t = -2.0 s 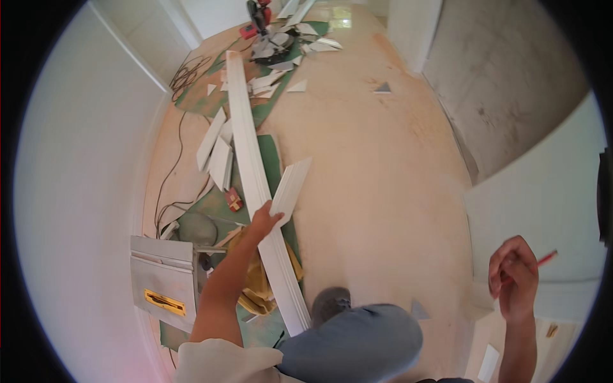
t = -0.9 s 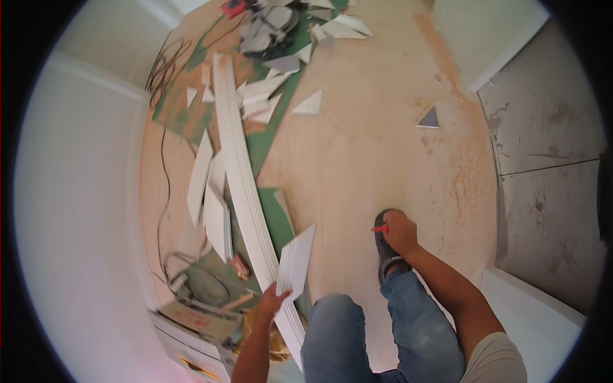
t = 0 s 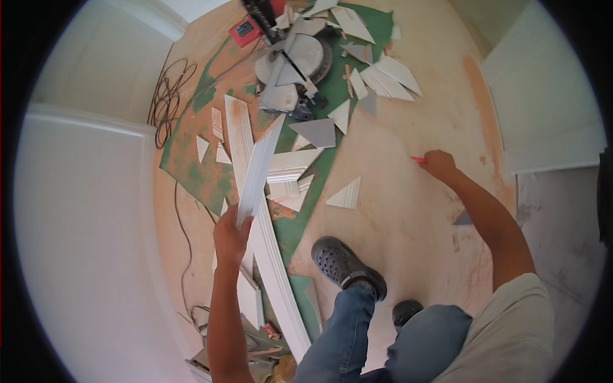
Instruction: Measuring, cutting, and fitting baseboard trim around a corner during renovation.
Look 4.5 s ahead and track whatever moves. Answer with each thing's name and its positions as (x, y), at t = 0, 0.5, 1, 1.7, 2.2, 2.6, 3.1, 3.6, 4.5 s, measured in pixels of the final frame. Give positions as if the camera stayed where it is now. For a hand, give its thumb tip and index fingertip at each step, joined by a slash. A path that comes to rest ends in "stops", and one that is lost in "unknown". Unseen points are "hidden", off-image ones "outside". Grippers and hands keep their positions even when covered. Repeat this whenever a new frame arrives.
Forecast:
short white mitered baseboard piece: (260, 168) (290, 76) (283, 62) (281, 64) (285, 56) (289, 52) (289, 53) stops
red pencil: (419, 160) (433, 74) (426, 118) hidden hidden hidden hidden hidden outside
red and black miter saw: (283, 50) (283, 50) (283, 50) (278, 54) (282, 52) (283, 52) (280, 57) (278, 57) (271, 58)
left hand: (250, 219)/(241, 209) (280, 105)/(274, 99) (274, 92)/(265, 88) (276, 93)/(265, 91) (279, 85)/(272, 83) (283, 77)/(275, 77) (281, 82)/(273, 81) (277, 83)/(270, 83) (278, 83)/(268, 83)
right hand: (420, 162)/(428, 164) (438, 76)/(446, 76) (428, 120)/(435, 120) outside outside outside outside outside outside

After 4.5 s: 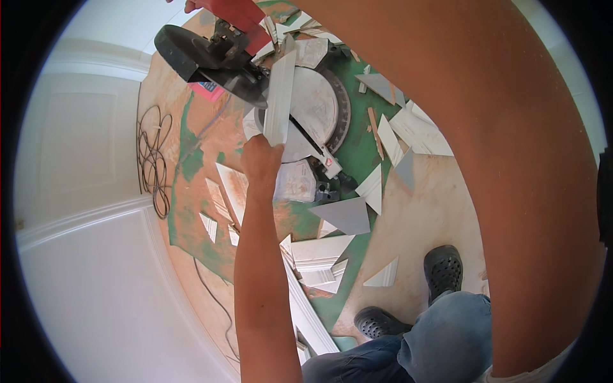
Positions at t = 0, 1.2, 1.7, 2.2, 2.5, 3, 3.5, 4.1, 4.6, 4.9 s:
short white mitered baseboard piece: (279, 98) (279, 99) (281, 98) (281, 108) (280, 127) (277, 117) (274, 108) (282, 117) (329, 233) (371, 240)
red pencil: (172, 2) hidden hidden hidden hidden (299, 66) outside (349, 142) (414, 238) (428, 265)
red and black miter saw: (261, 86) (258, 90) (259, 87) (262, 93) (278, 102) (280, 121) (267, 102) (256, 86) (259, 107) (267, 103)
left hand: (281, 146)/(267, 147) (280, 146)/(266, 148) (280, 145)/(269, 147) (277, 145)/(274, 144) (278, 143)/(275, 143) (279, 135)/(268, 132) (277, 140)/(261, 138) (279, 165)/(267, 163) (331, 292)/(327, 279) (372, 302)/(369, 282)
right hand: outside outside outside (192, 6)/(201, 5) (233, 33)/(239, 12) (284, 93)/(285, 56) (209, 34)/(221, 25) outside outside (427, 263)/(421, 262)

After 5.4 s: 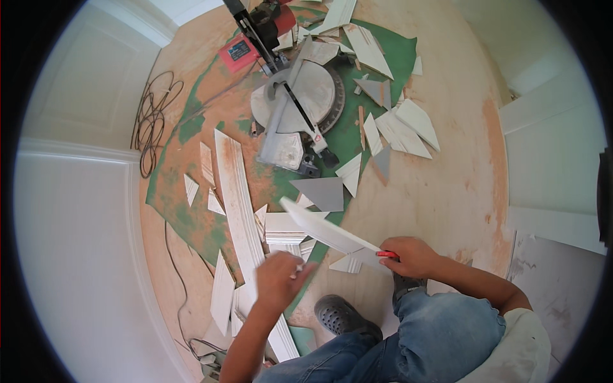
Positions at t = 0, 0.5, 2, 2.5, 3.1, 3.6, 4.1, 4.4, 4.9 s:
short white mitered baseboard piece: (335, 236) (327, 203) (285, 98) (281, 104) stops
red pencil: (387, 255) (399, 204) (340, 151) (329, 157) (329, 160) (328, 158) (334, 148) (352, 129) (354, 102)
red and black miter saw: (280, 77) (280, 77) (280, 56) (274, 60) (276, 62) (275, 58) (267, 57) (262, 65) (252, 79)
left hand: (314, 267)/(301, 267) (298, 229)/(289, 226) (274, 135)/(262, 132) (272, 142)/(260, 142) (272, 143)/(259, 142) (272, 145)/(259, 141) (269, 143)/(256, 142) (272, 146)/(261, 145) (269, 145)/(256, 142)
right hand: (386, 264)/(386, 255) (396, 197)/(389, 184) (328, 160)/(333, 162) (318, 172)/(319, 166) (320, 174)/(328, 168) (319, 176)/(330, 164) (332, 165)/(337, 166) (358, 147)/(365, 147) (367, 118)/(371, 114)

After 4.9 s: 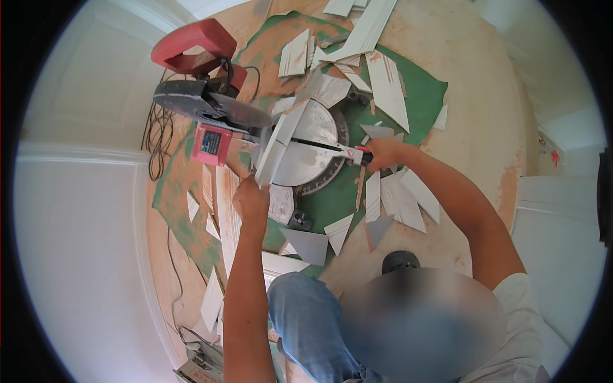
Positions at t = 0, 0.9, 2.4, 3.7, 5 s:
short white mitered baseboard piece: (282, 143) (280, 138) (284, 137) (286, 135) (292, 129)
red pencil: (363, 149) (360, 150) (351, 101) (358, 96) hidden
red and black miter saw: (249, 124) (248, 122) (244, 139) stops
left hand: (266, 186)/(255, 180) (267, 179)/(254, 171) (271, 177)/(259, 168) (274, 171)/(261, 170) (279, 167)/(269, 163)
right hand: (373, 170)/(378, 165) (369, 169)/(378, 168) (371, 123)/(358, 98) (367, 108)/(358, 92) (129, 112)/(148, 107)

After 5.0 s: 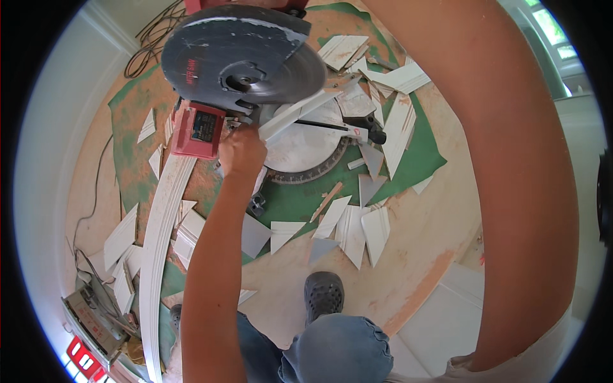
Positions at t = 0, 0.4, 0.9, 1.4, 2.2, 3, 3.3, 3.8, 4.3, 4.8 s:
short white mitered baseboard piece: (296, 113) (294, 115) (293, 115) (290, 114) (285, 115) (263, 139) (192, 249) (120, 337) (114, 370) outside
red pencil: hidden hidden hidden hidden hidden hidden hidden hidden (107, 364) outside
red and black miter saw: (263, 96) (266, 107) (278, 108) (281, 110) hidden (261, 108) (245, 112) (271, 96) (127, 306) (127, 306)
left hand: (260, 142)/(253, 132) (260, 144)/(250, 131) (255, 142)/(247, 133) (254, 143)/(245, 132) (250, 144)/(241, 134) (244, 169)/(239, 153) (189, 284)/(183, 268) (140, 364)/(133, 342) (126, 379)/(121, 368) outside
right hand: outside outside outside outside/(207, 15) unknown

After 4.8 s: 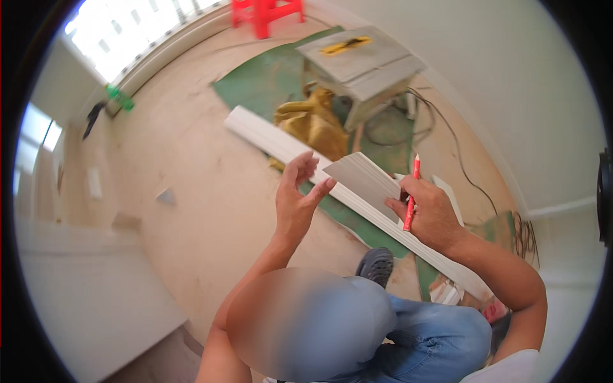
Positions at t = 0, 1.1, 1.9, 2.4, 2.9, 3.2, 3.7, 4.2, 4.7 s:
short white mitered baseboard piece: (365, 182) (171, 189) (107, 201) (99, 230) (101, 246) stops
red pencil: (412, 193) (170, 154) (105, 177) (89, 226) (109, 232) (108, 230) (106, 227) stops
small triangular baseboard piece: (167, 196) (167, 196) (169, 197) (131, 228) (119, 237) (105, 238) (98, 234) (98, 239) (98, 240)
left hand: (333, 179)/(318, 156) (192, 260)/(197, 262) (191, 200)/(175, 195) (144, 229)/(142, 230) (131, 246)/(131, 251) (119, 250)/(112, 251) (109, 248)/(100, 248) (109, 254)/(101, 255) (109, 255)/(101, 255)
right hand: (389, 206)/(404, 198) (174, 165)/(172, 159) (106, 182)/(102, 182) (96, 227)/(90, 233) (115, 235)/(105, 241) (113, 235)/(102, 240) (112, 229)/(99, 237) (113, 234)/(102, 238) (110, 233)/(100, 238)

